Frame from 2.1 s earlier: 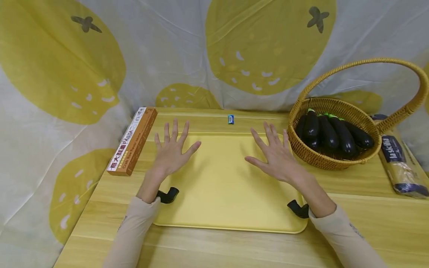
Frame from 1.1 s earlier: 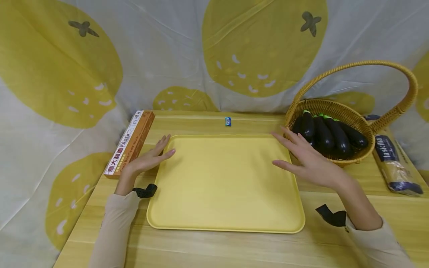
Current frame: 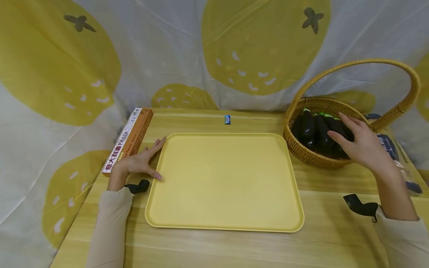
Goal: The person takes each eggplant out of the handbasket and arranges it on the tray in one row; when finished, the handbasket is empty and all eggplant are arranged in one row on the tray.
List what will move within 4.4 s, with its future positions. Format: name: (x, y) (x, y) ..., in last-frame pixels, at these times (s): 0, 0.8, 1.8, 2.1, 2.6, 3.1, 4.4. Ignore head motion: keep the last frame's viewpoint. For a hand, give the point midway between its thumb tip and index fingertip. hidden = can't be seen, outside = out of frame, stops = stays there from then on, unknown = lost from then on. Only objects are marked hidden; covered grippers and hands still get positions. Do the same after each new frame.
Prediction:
dark purple eggplant with green stem: (308, 126) (308, 126) (308, 123) (307, 122) (310, 121) (316, 141) (194, 154)
right hand: (331, 121) (318, 117) (300, 122) (303, 121) (310, 122) (321, 141) (192, 155)

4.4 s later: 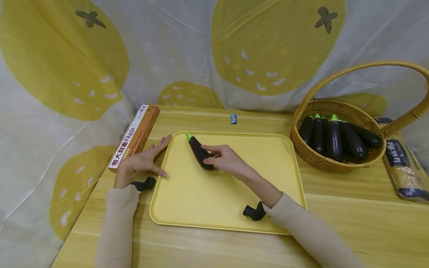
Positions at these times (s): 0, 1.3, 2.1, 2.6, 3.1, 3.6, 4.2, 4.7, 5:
dark purple eggplant with green stem: (200, 153) (181, 152) stops
right hand: (198, 154) (178, 154) (187, 145) (263, 124) (328, 126) (330, 135) (330, 134) (330, 132) (332, 130)

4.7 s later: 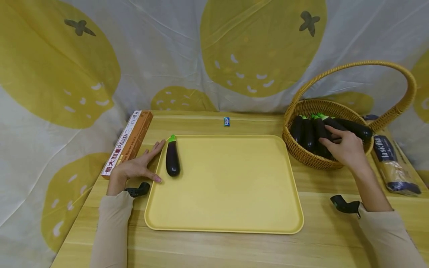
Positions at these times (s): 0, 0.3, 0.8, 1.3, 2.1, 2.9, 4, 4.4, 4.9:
dark purple eggplant with green stem: (321, 136) (321, 136) (317, 135) (316, 135) (311, 145) (212, 152) (184, 158) stops
right hand: (319, 131) (321, 129) (316, 130) (317, 130) (315, 142) (207, 147) (180, 152) stops

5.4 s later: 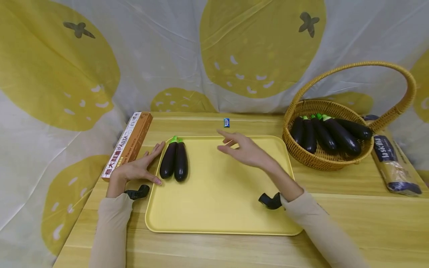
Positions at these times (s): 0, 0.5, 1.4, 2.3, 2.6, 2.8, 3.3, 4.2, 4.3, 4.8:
dark purple eggplant with green stem: (342, 136) (340, 134) (338, 132) (331, 134) (331, 133) (332, 134) (333, 135) (312, 150) (301, 152) (228, 152)
right hand: (213, 138) (298, 122) (335, 129) (330, 131) (331, 130) (331, 128) (329, 128) (310, 141) (296, 143) (221, 145)

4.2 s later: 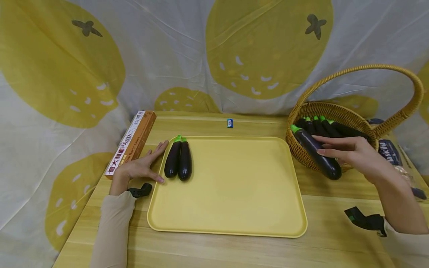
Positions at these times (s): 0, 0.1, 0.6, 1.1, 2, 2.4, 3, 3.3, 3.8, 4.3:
dark purple eggplant with green stem: (316, 153) (305, 154) (232, 152) (206, 157) (196, 160) stops
right hand: (314, 144) (300, 145) (225, 145) (198, 151) (190, 155) (189, 156) (201, 149) (238, 139) (313, 125) (335, 122)

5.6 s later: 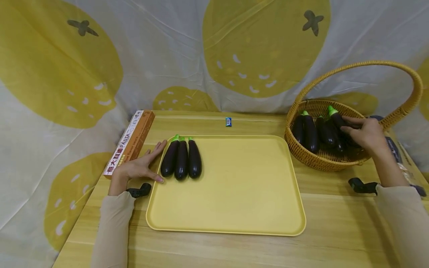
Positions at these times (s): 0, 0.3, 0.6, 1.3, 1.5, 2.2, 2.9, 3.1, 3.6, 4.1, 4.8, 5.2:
dark purple eggplant with green stem: (345, 129) (339, 127) (334, 131) (330, 132) (328, 132) (326, 151) (230, 155) (222, 155) (217, 154) (211, 159) stops
right hand: (338, 122) (335, 119) (328, 120) (325, 123) (324, 124) (319, 141) (222, 150) (214, 149) (207, 150) (203, 154) (201, 154) (207, 151)

